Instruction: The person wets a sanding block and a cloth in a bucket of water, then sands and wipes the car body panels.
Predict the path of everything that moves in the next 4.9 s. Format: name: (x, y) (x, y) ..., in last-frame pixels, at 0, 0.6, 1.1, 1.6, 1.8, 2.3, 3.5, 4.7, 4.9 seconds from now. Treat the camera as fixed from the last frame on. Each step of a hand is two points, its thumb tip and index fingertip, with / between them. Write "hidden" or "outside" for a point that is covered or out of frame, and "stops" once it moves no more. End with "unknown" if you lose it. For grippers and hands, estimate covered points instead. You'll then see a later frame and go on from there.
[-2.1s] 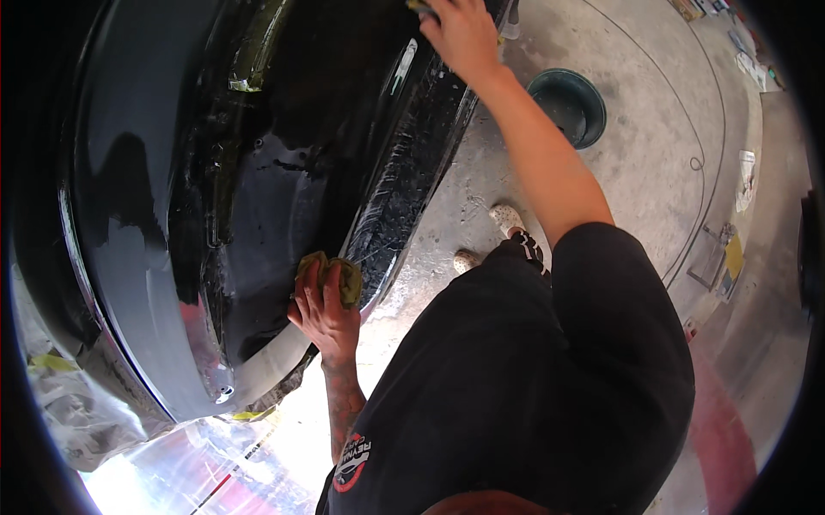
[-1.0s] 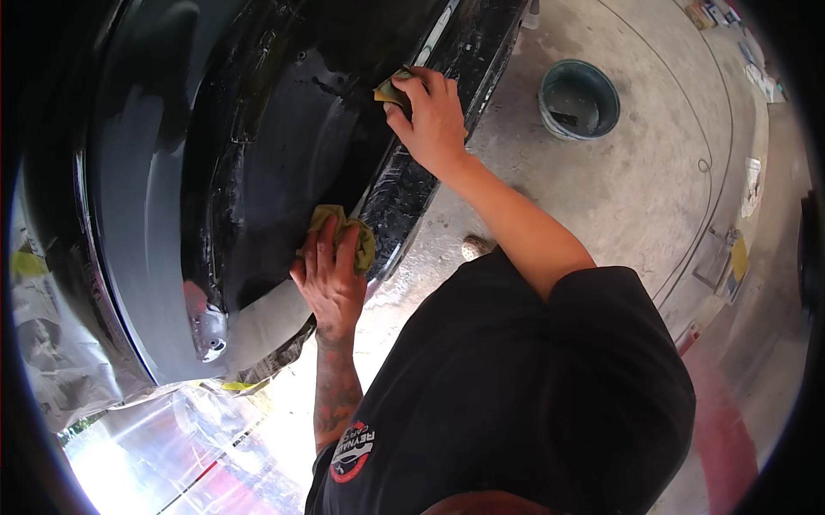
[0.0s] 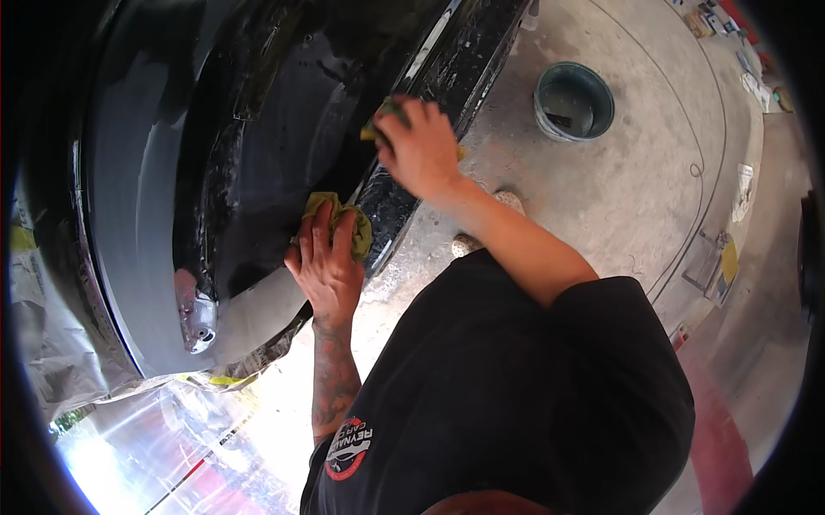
sanding block wrapped in gray sandpaper: (384, 126) (389, 122) (436, 35) (399, 80) (367, 134) (431, 24) (397, 85) (366, 127) (409, 45)
right hand: (388, 138)/(382, 113) (393, 142)/(385, 120) (427, 54)/(427, 33) (391, 100)/(395, 74) (366, 151)/(366, 125) (420, 43)/(427, 18) (401, 107)/(394, 84) (369, 132)/(372, 104) (399, 67)/(407, 42)

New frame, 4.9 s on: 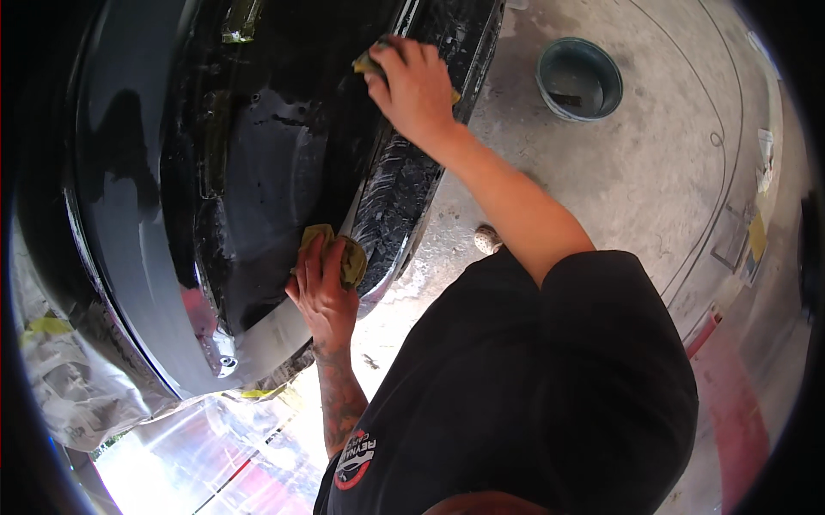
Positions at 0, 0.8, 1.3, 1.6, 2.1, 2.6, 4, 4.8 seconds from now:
sanding block wrapped in gray sandpaper: (373, 62) (381, 34) (398, 3) outside outside (362, 174) (391, 68) (395, 94)
yellow-green cloth: (334, 255) (331, 260) (333, 261) (333, 258) (336, 252) (312, 187) (297, 274) (293, 269)
left hand: (335, 280)/(338, 238) (337, 276)/(337, 242) (338, 275)/(338, 245) (340, 273)/(339, 241) (341, 271)/(342, 239) (313, 213)/(330, 179) (310, 282)/(311, 268) (308, 279)/(309, 268)
right hand: (369, 86)/(369, 61) (382, 43)/(383, 20) (402, 4)/outside outside (417, 2)/outside (367, 181)/(359, 164) (383, 84)/(391, 55) (377, 114)/(399, 87)

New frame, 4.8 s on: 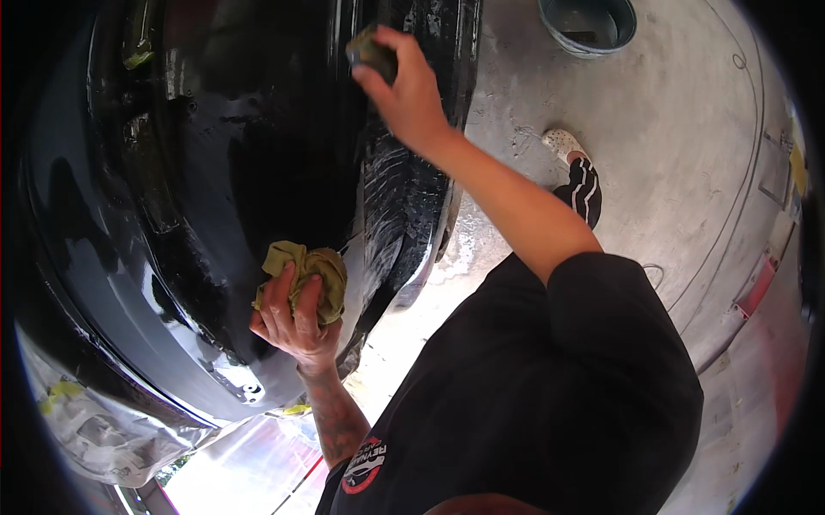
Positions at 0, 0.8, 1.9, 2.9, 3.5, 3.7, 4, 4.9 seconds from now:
sanding block wrapped in gray sandpaper: (373, 55) (363, 125) (362, 4) (353, 86) (337, 72) (336, 99) (339, 19) (355, 43)
yellow-green cloth: (303, 278) (302, 279) (307, 278) (315, 265) stops
right hand: (358, 83)/(375, 46) (353, 140)/(363, 108) (365, 24)/outside (361, 105)/(348, 75) (343, 103)/(333, 72) (343, 120)/(331, 87) (344, 47)/(336, 18) (361, 73)/(349, 49)

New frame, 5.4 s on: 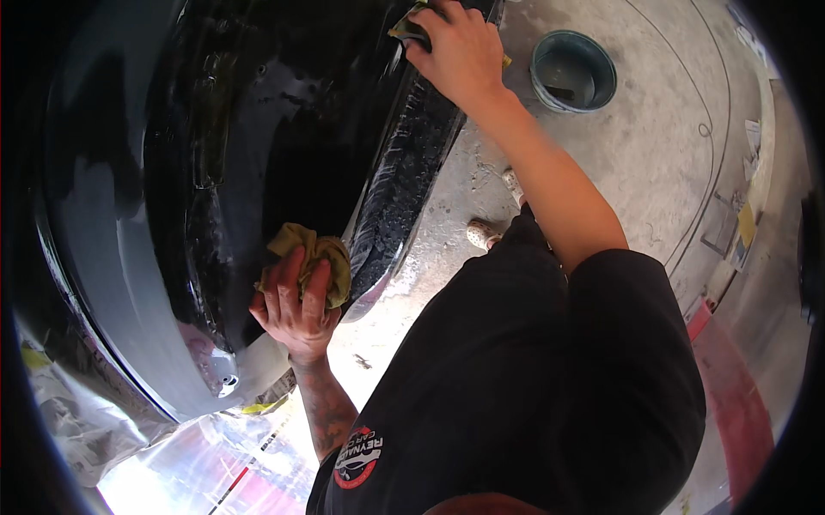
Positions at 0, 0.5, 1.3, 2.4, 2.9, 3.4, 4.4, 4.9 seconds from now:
sanding block wrapped in gray sandpaper: (411, 28) (396, 68) outside outside (397, 52) (368, 140) (364, 183) (386, 106)
left hand: (322, 279)/(324, 256) (324, 282)/(323, 258) (327, 272)/(322, 262) (321, 282)/(317, 264) (320, 282)/(318, 264) (317, 286)/(317, 263) (311, 280)/(313, 265) (309, 283)/(310, 269)
right hand: (409, 50)/(408, 25) (395, 101)/(390, 73) outside outside outside (379, 159)/(374, 133) (355, 190)/(369, 164) (374, 119)/(392, 91)

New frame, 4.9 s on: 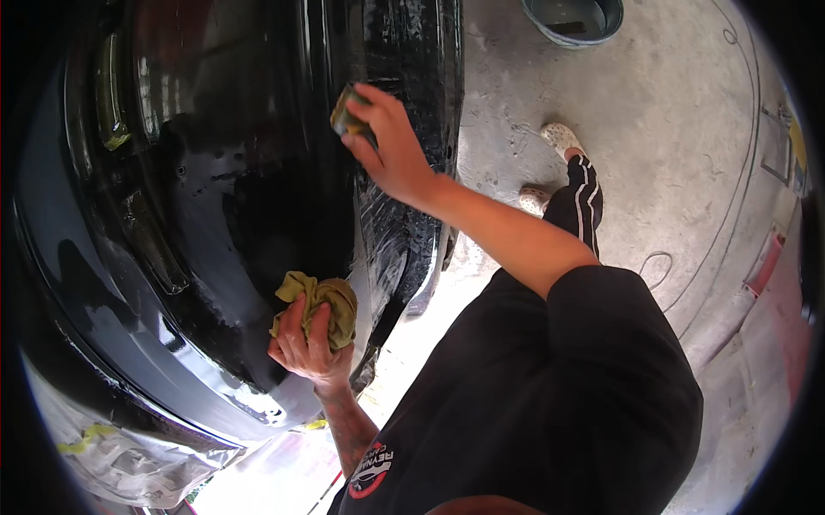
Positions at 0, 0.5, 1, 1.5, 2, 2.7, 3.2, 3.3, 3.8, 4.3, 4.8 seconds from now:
sanding block wrapped in gray sandpaper: (352, 116) (351, 112) (356, 89) (350, 120) (350, 15) outside (337, 21) (344, 133) (379, 157) (410, 178) (559, 104)
yellow-green cloth: (317, 308) (318, 308) (317, 307) (316, 306) (318, 305) (324, 305) (324, 292) (328, 285) (326, 278) (292, 30) outside
left hand: (331, 312)/(324, 302) (332, 312)/(325, 305) (333, 311)/(325, 305) (333, 309)/(323, 302) (335, 311)/(327, 303) (343, 309)/(334, 298) (340, 308)/(333, 284) (340, 306)/(333, 277) (341, 304)/(332, 268) (287, 55)/outside outside
right hand: (345, 134)/(351, 99) (342, 123)/(348, 87) (346, 107)/(352, 68) (347, 143)/(353, 110) (338, 33)/(347, 6) (337, 0)/outside (339, 40)/(336, 9) (353, 155)/(341, 130) outside (417, 196)/(406, 167) (547, 85)/(547, 69)

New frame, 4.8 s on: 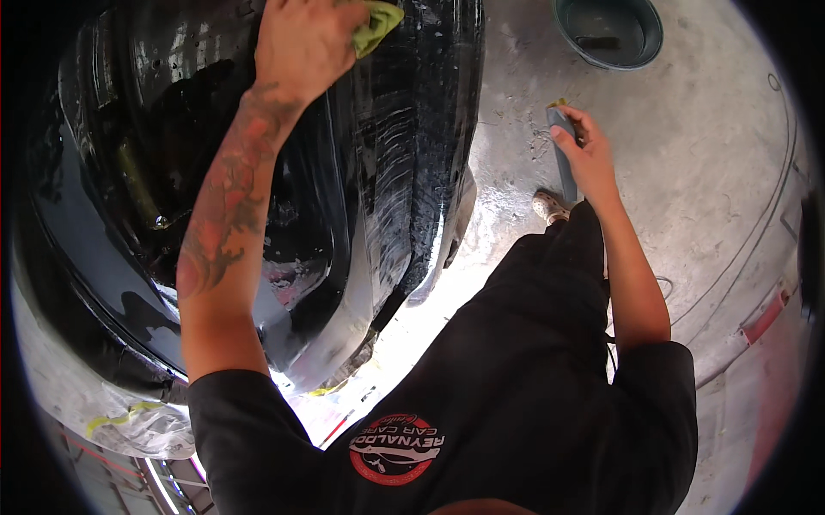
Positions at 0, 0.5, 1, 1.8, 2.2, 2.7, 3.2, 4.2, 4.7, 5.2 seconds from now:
sanding block wrapped in gray sandpaper: (562, 147) (615, 148) (605, 158) (604, 159) (602, 161) (605, 163) (607, 168) (589, 164) (528, 182) (356, 133)
yellow-green cloth: (369, 24) (361, 233) (401, 251) (395, 198) (388, 223) (385, 205) (373, 211) (354, 221) (355, 244) (363, 280)
left hand: (341, 35)/(359, 16) (369, 251)/(368, 253) (393, 278)/(403, 248) (384, 209)/(339, 141) (377, 230)/(341, 167) (370, 215)/(326, 144) (357, 225)/(317, 152) (328, 215)/(338, 144) (333, 231)/(352, 175) (339, 287)/(345, 238)
right hand: (553, 127)/(557, 107) (631, 118)/(616, 118) (615, 126)/(601, 129) (607, 127)/(602, 130) (604, 130)/(599, 131) (606, 132)/(602, 131) (607, 137)/(604, 136) (586, 134)/(583, 130) (516, 160)/(523, 143) (352, 155)/(359, 126)

